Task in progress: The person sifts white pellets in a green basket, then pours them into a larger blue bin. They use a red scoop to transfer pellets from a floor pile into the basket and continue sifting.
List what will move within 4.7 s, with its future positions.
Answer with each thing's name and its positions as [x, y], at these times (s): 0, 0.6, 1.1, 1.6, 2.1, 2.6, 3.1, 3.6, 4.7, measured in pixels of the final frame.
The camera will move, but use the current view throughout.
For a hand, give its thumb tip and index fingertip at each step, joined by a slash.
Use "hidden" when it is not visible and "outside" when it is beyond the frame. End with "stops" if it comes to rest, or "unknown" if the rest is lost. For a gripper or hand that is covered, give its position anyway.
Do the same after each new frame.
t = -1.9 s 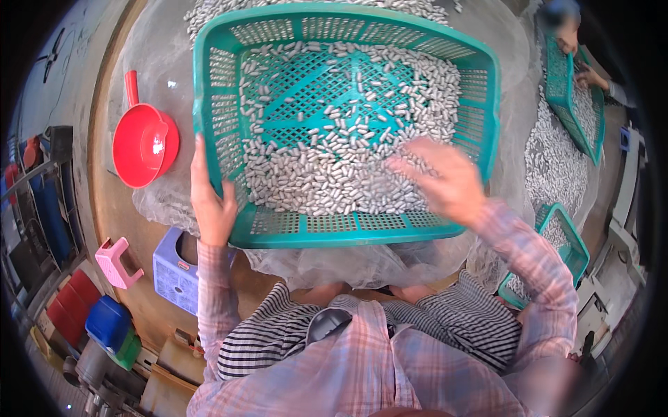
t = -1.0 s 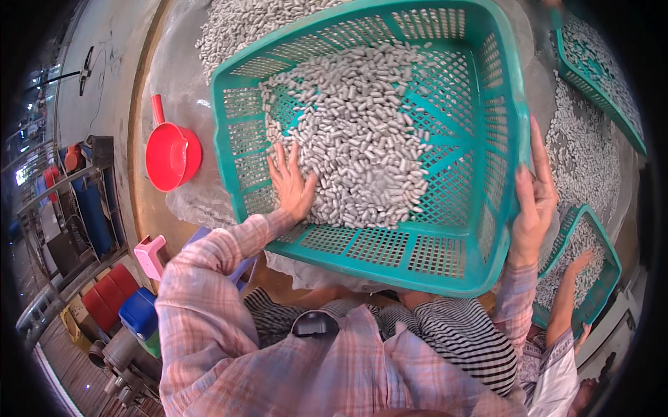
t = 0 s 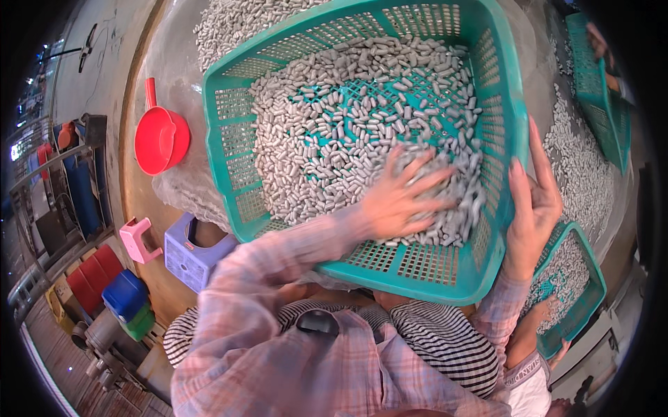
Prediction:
green perforated plastic basket: [367, 141] [331, 155] [334, 157] [335, 164] [333, 160] [314, 152] [217, 165] [241, 142] [212, 159]
batch of white pellets: [360, 144] [324, 158] [330, 158] [334, 163] [332, 161] [304, 159] [243, 168] [259, 146] [242, 158]
left hand: [429, 225]/[452, 200] [373, 228]/[393, 205] [402, 230]/[423, 199] [439, 205]/[457, 163] [436, 194]/[444, 145] [221, 208]/[196, 171] [167, 225]/[147, 166] [182, 207]/[173, 158] [174, 212]/[161, 161]
right hand: [514, 162]/[530, 123] [494, 177]/[509, 135] [495, 176]/[514, 136] [494, 175]/[513, 133] [497, 164]/[514, 129] [507, 176]/[510, 135] [332, 94]/[353, 59] [316, 174]/[299, 146] [313, 168]/[299, 141]

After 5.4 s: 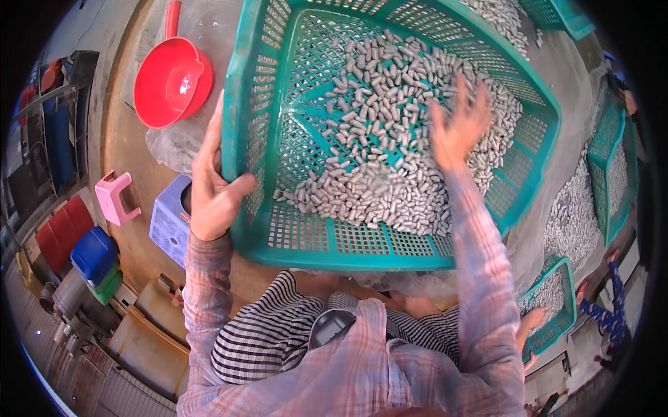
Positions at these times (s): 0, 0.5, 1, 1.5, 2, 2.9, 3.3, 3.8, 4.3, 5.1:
green perforated plastic basket: [386, 125] [394, 131] [375, 124] [413, 142] [441, 167] [500, 193] [530, 194] [592, 212] [549, 205] [555, 201]
batch of white pellets: [405, 141] [412, 151] [389, 136] [417, 158] [448, 182] [490, 186] [512, 183] [560, 187] [524, 187] [532, 187]
left hand: [248, 186]/[233, 102] [258, 182]/[243, 98] [248, 165]/[238, 83] [264, 155]/[243, 90] [276, 144]/[248, 91] [424, 223]/[421, 164] [479, 199]/[502, 178] [525, 240]/[542, 214] [541, 226]/[555, 200] [549, 220]/[563, 198]
right hand: [426, 103]/[447, 78] [431, 136]/[439, 104] [406, 142]/[405, 107] [451, 244]/[436, 230] [531, 230]/[544, 211] [563, 247]/[575, 226] [570, 243]/[582, 224] [598, 226]/[607, 200] [588, 236]/[599, 215] [588, 230]/[598, 212]

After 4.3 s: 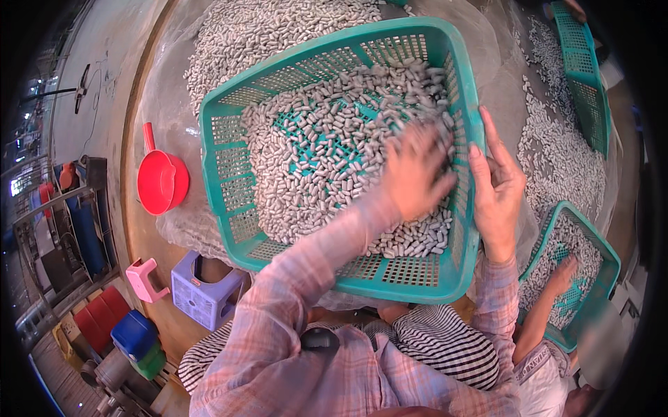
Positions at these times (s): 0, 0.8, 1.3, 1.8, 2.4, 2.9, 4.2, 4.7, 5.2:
green perforated plastic basket: [347, 158] [364, 149] [355, 144] [354, 160] [357, 156] [356, 151] [373, 144] [377, 141] [373, 135]
batch of white pellets: [344, 158] [351, 153] [344, 153] [333, 169] [347, 167] [351, 159] [359, 152] stops
left hand: [447, 184]/[448, 145] [452, 171]/[456, 137] [420, 120]/[407, 84] [337, 131]/[323, 101] [331, 92]/[311, 81] [335, 128]/[313, 95] [407, 146]/[377, 96] [409, 138]/[387, 97] [386, 115]/[393, 83]
right hand: [473, 151]/[481, 114] [481, 145]/[491, 112] [476, 127]/[487, 97] [470, 142]/[481, 116] [472, 144]/[483, 115] [478, 145]/[488, 116] [478, 144]/[488, 120] [479, 140]/[489, 116] [483, 137]/[491, 114]

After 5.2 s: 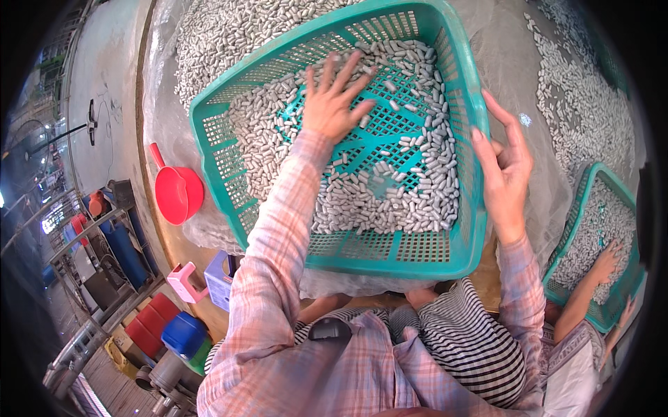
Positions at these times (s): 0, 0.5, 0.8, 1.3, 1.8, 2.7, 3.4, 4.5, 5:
green perforated plastic basket: [344, 141] [336, 140] [338, 138] [342, 136] [346, 134] [354, 136] [335, 147] [231, 169] [234, 175]
batch of white pellets: [339, 151] [326, 150] [330, 149] [333, 148] [336, 145] [349, 146] [325, 163] [242, 170] [242, 174]
left hand: [371, 103]/[371, 67] [351, 93]/[347, 85] [359, 79]/[352, 71] [361, 77]/[359, 71] [339, 64]/[343, 64] [357, 90]/[369, 73] [293, 23]/outside [194, 230]/[186, 196] [193, 229]/[187, 194]
right hand: [476, 125]/[485, 92] [469, 125]/[469, 118] [468, 127]/[468, 133] [471, 128]/[469, 131] [471, 126]/[470, 126] [468, 126]/[466, 125] [475, 133]/[477, 133] [247, 210]/[230, 194] [224, 182]/[211, 158]

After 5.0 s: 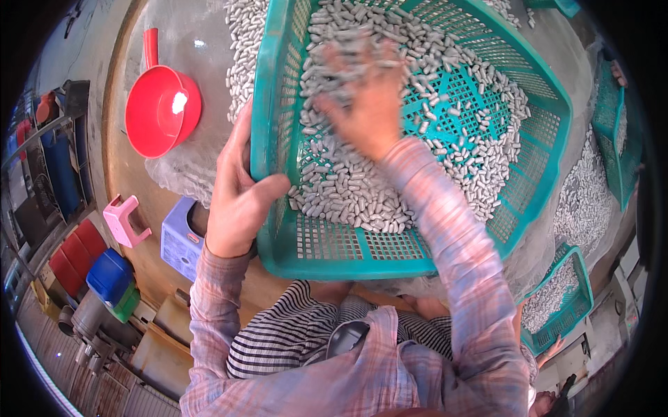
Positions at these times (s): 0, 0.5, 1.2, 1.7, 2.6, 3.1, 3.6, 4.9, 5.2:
green perforated plastic basket: [405, 125] [408, 133] [422, 147] [398, 154] [425, 153] [470, 180] [511, 214] [511, 205] [512, 202]
batch of white pellets: [397, 125] [396, 132] [412, 145] [423, 166] [431, 174] [475, 173] [501, 197] [481, 180] [484, 181]
left hand: [280, 189]/[264, 106] [286, 225]/[241, 138] [289, 232]/[256, 131] [273, 247]/[236, 165] [303, 181]/[320, 138] [445, 230]/[474, 204] [470, 236]/[494, 209] [464, 144]/[485, 116] [503, 248]/[526, 234]
right hand: [324, 114]/[330, 67] [405, 94]/[437, 55] [315, 141]/[311, 89] [424, 109]/[441, 77] [480, 228]/[468, 213] [547, 230]/[553, 208] [559, 256]/[583, 225] [576, 244]/[587, 221] [577, 249]/[588, 226]

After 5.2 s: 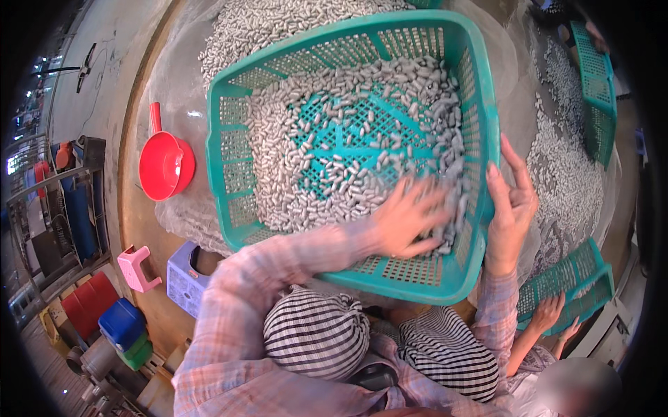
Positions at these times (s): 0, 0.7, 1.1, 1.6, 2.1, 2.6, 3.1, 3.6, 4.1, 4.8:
green perforated plastic basket: [353, 151] [344, 164] [331, 167] [339, 161] [342, 152] [357, 157] [362, 154] [370, 150] [394, 142] [371, 140]
batch of white pellets: [350, 154] [342, 169] [336, 169] [341, 172] [344, 163] [357, 162] [360, 164] [383, 156] [408, 150] [383, 143]
left hand: [429, 224]/[447, 197] [350, 237]/[372, 215] [342, 91]/[322, 76] [293, 155]/[280, 125] [344, 208]/[356, 177] [401, 217]/[420, 185] [244, 217]/[238, 182] [359, 160]/[344, 121] [369, 192]/[379, 161] [413, 130]/[398, 91]
right hand: [491, 169]/[501, 139] [489, 183]/[497, 154] [482, 181]/[494, 149] [488, 185]/[495, 160] [488, 168]/[491, 150] [491, 170]/[494, 152] [495, 172]/[500, 155] [485, 160]/[494, 125] [498, 143]/[504, 113] [491, 114]/[493, 88]

